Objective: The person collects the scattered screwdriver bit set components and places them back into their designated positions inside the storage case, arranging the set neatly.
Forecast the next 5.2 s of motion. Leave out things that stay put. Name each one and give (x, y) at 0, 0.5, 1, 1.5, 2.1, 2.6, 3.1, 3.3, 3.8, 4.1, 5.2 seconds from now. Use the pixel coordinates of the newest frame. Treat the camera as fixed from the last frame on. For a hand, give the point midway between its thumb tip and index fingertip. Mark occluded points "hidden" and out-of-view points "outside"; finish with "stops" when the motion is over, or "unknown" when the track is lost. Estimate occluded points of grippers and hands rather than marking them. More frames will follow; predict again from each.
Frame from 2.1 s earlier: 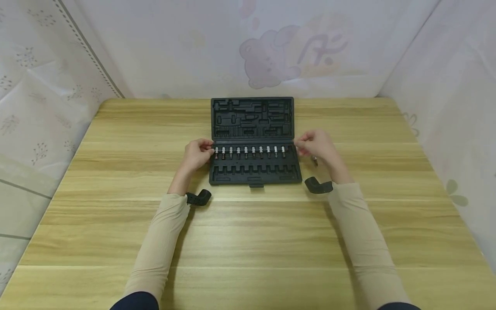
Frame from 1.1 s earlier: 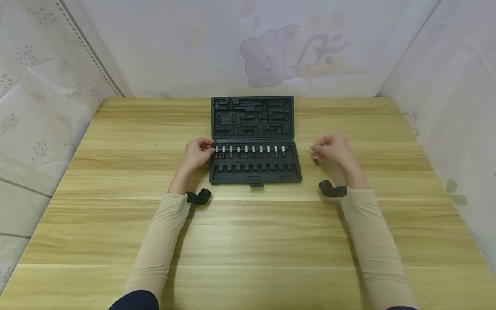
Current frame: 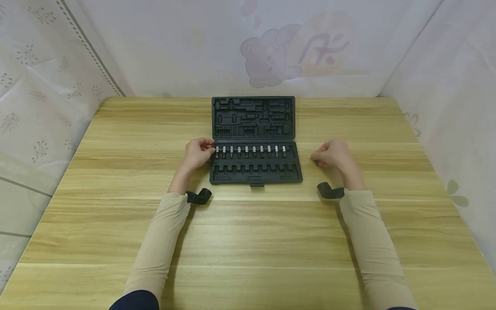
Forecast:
silver and black screwdriver bit: (315, 160) (312, 159) (302, 155) (293, 152) stops
right hand: (324, 158) (322, 157) (313, 152) (303, 148) stops

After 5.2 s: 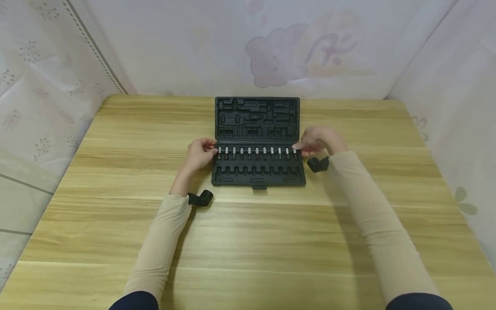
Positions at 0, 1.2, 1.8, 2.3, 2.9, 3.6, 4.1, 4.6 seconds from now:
left hand: (225, 146) (225, 147) (222, 130) (222, 111) (224, 109) (223, 107) (222, 113) (221, 116)
right hand: (306, 150) (307, 148) (305, 128) (308, 113) (308, 113) (311, 112) (314, 116) (316, 116)

